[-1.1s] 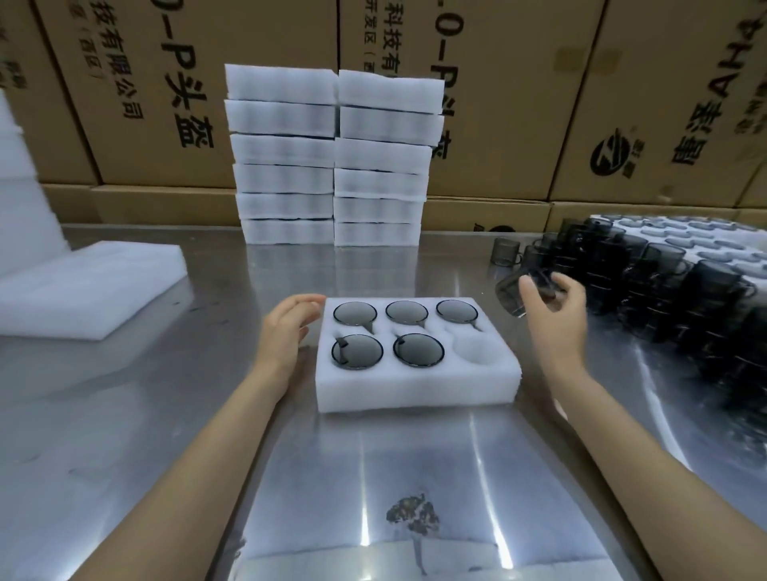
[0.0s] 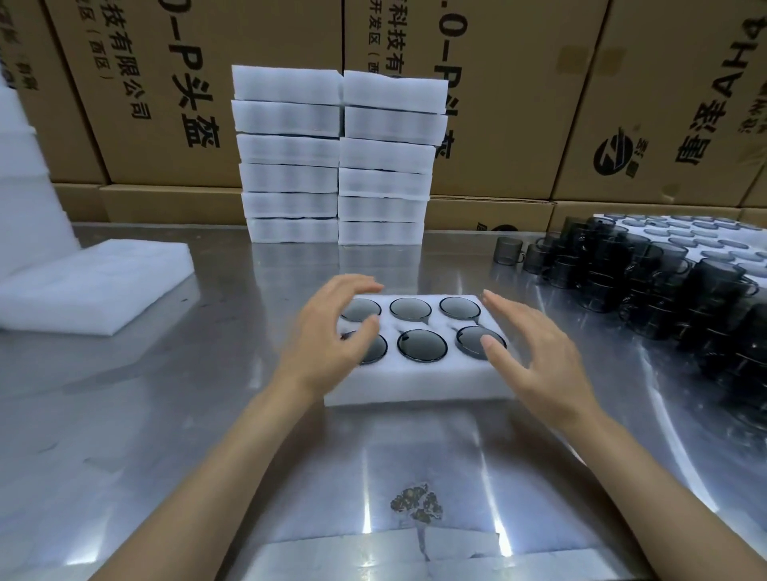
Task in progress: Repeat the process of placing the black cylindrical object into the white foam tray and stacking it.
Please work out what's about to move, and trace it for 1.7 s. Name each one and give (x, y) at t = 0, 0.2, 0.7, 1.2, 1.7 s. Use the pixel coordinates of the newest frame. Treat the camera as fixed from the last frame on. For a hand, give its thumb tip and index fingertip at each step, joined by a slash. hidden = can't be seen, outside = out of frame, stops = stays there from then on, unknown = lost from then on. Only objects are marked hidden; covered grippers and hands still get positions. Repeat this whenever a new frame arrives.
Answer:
dark translucent cup: (479, 343) (481, 343) (477, 347) (475, 341) (404, 271)
white foam tray with cups: (419, 350) (419, 350) (419, 350) (417, 346) (363, 275)
left hand: (374, 315)/(384, 288) (468, 365)/(472, 314) (454, 392)/(470, 329) (364, 389)/(349, 320) (320, 293)/(299, 278)
right hand: (485, 337)/(482, 291) (480, 356)/(465, 304) (465, 365)/(459, 317) (473, 391)/(480, 335) (402, 293)/(423, 284)

